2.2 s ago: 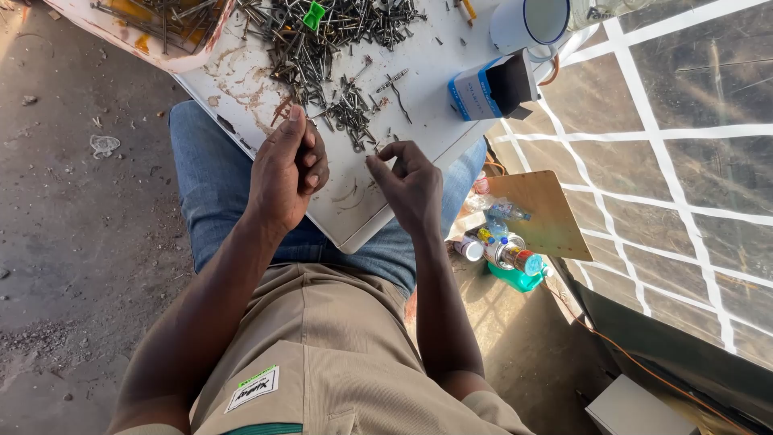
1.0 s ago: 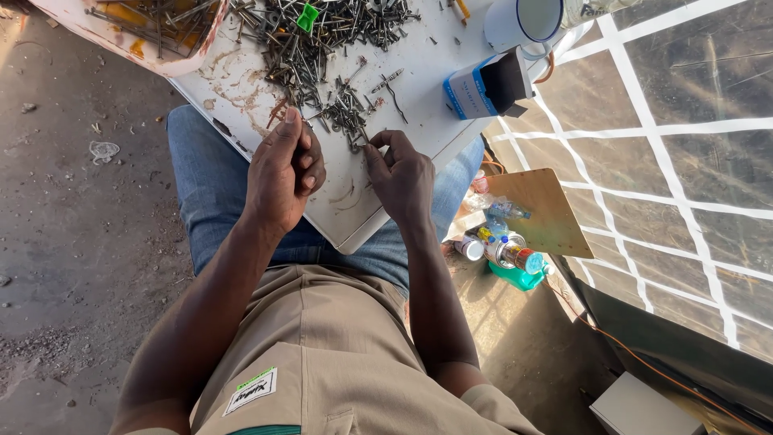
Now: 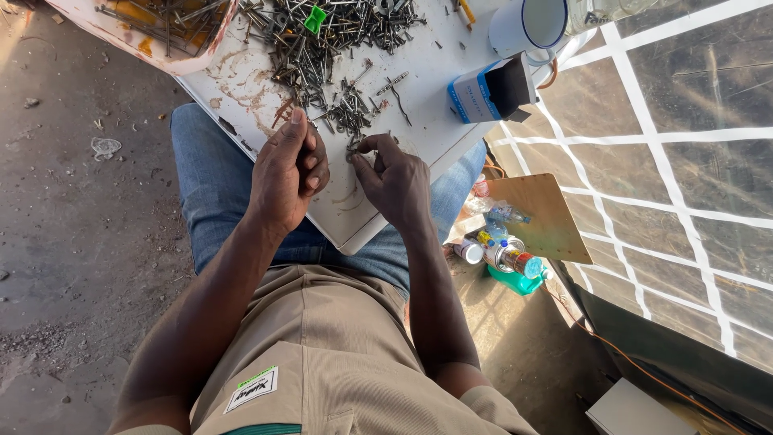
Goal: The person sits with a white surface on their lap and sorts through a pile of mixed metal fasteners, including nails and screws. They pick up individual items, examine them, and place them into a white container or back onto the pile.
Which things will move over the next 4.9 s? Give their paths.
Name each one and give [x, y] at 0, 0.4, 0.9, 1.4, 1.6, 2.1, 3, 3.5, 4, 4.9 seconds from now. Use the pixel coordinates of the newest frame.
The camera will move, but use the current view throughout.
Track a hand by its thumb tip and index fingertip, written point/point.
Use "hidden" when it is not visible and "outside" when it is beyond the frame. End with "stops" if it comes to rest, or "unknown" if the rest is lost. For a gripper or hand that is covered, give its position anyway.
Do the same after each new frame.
left hand: [293, 114]/[311, 147] [293, 114]/[312, 147] [293, 114]/[314, 147] [295, 115]/[312, 146] [298, 115]/[316, 147] [298, 125]/[292, 139] [302, 118]/[317, 152] stops
right hand: [358, 157]/[360, 151] [357, 157]/[353, 142] [359, 154]/[352, 141] [383, 149]/[384, 146] [400, 155]/[398, 153] [355, 147]/[353, 141] [423, 156]/[416, 163] [365, 157]/[369, 151] [352, 157]/[346, 145] [406, 139]/[394, 150]

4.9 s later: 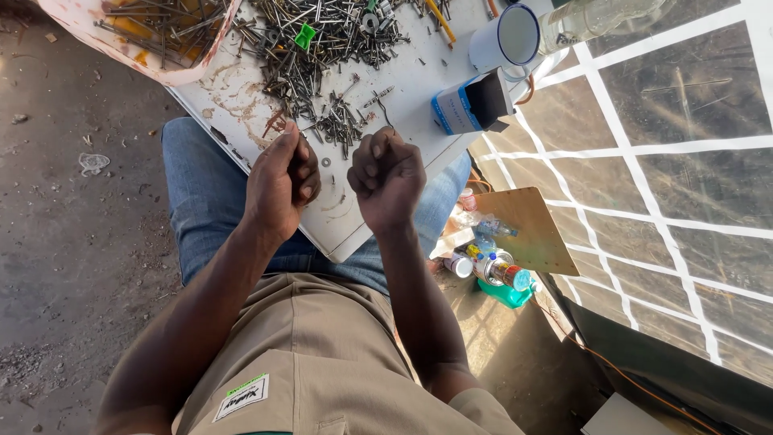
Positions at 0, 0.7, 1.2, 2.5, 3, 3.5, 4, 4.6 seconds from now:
left hand: [288, 127]/[305, 157] [286, 138]/[294, 179] [270, 131]/[282, 171] [273, 130]/[289, 167] [265, 126]/[282, 164] [274, 124]/[297, 161] [250, 133]/[268, 178] [298, 131]/[314, 154]
right hand: [392, 142]/[380, 152] [314, 147]/[304, 152] [304, 116]/[310, 112] [300, 115]/[302, 105] [289, 117]/[290, 100] [308, 128]/[313, 122] [289, 134]/[291, 126] [303, 155]/[303, 150]

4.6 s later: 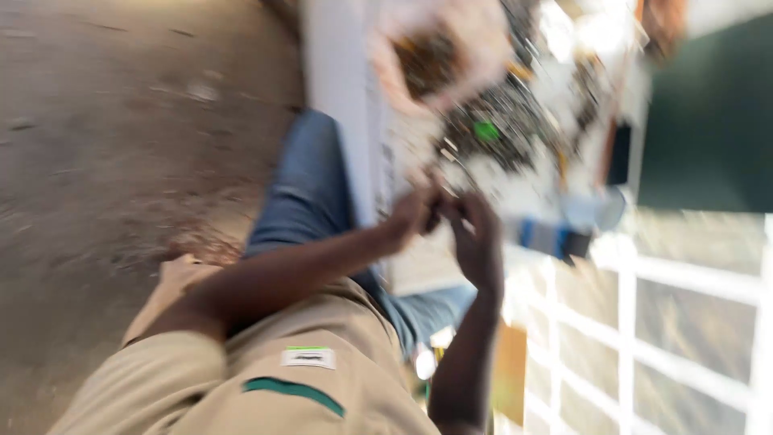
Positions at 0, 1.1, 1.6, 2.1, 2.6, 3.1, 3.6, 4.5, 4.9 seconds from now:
left hand: [442, 186]/[441, 207] [444, 185]/[441, 215] [441, 181]/[427, 220] [437, 182]/[446, 211] [438, 181]/[437, 214] [437, 181]/[439, 213] [438, 182]/[443, 214] [437, 178]/[445, 212] [434, 178]/[437, 213]
right hand: [452, 205]/[452, 202] [466, 214]/[462, 210] [453, 195]/[459, 186] [469, 202]/[469, 202] [468, 202]/[469, 198] [487, 201]/[484, 202] [471, 204]/[472, 201] [460, 201]/[461, 197] [449, 187]/[451, 184]

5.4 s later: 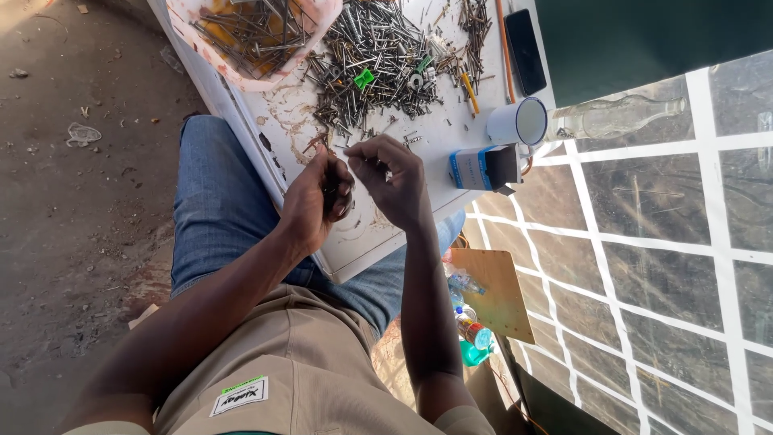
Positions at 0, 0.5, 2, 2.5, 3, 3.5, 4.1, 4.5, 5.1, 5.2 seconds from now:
left hand: [318, 146]/[340, 177] [308, 147]/[325, 187] [329, 139]/[338, 176] [291, 135]/[296, 180] [296, 134]/[304, 175] [332, 152]/[336, 192] [328, 156]/[333, 197] [330, 157]/[335, 198] [327, 159]/[336, 196] [331, 158]/[341, 194]
right hand: [346, 161]/[345, 157] [352, 152]/[352, 149] [322, 183]/[324, 183] [329, 184]/[333, 173] [344, 190]/[344, 182] [398, 209]/[404, 202] [385, 186]/[388, 179] [386, 185]/[390, 174] [389, 177]/[388, 174] [400, 174]/[395, 170]

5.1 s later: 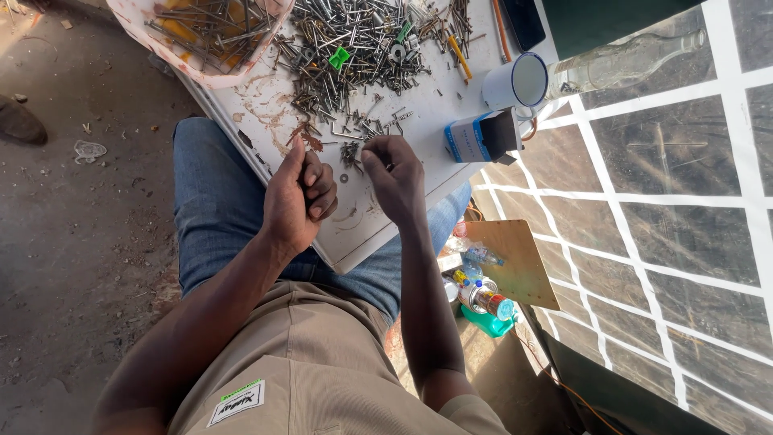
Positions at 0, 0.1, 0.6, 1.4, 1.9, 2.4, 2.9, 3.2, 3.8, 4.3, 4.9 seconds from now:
left hand: [295, 142]/[309, 180] [299, 141]/[315, 177] [306, 139]/[333, 165] [295, 142]/[310, 183] [297, 142]/[310, 181] [309, 138]/[333, 166] [299, 138]/[312, 178] [297, 141]/[308, 183] [297, 141]/[311, 180] [304, 137]/[328, 170] [299, 136]/[324, 168]
right hand: [365, 153]/[364, 151] [375, 149]/[371, 146] [333, 171]/[324, 166] [351, 155]/[348, 140] [353, 152]/[352, 151] [340, 167]/[336, 162] [363, 149]/[361, 143] [348, 154]/[345, 146] [352, 142]/[353, 143] [343, 146]/[347, 143] [352, 138]/[353, 143]

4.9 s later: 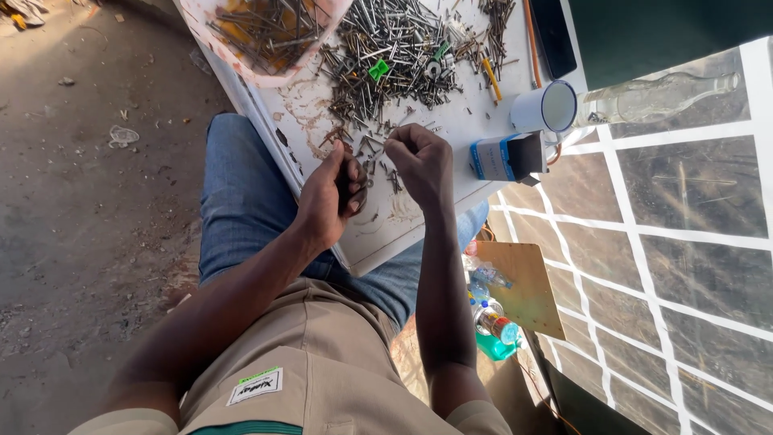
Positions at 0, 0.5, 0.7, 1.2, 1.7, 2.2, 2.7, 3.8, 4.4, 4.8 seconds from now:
left hand: [336, 142]/[356, 175] [333, 144]/[359, 174] [334, 143]/[362, 172] [335, 145]/[353, 179] [330, 146]/[340, 186] [331, 146]/[340, 187] [339, 145]/[362, 176] [344, 142]/[359, 181] [460, 249]/[463, 214] [487, 225]/[491, 189]
right hand: [385, 149]/[386, 153] [376, 159]/[379, 151] [377, 154]/[379, 153] [387, 158]/[389, 150] [394, 163]/[397, 156] [393, 150]/[395, 156] [378, 173]/[378, 171] [408, 188]/[394, 172] [466, 231]/[443, 212] [458, 213]/[436, 213]

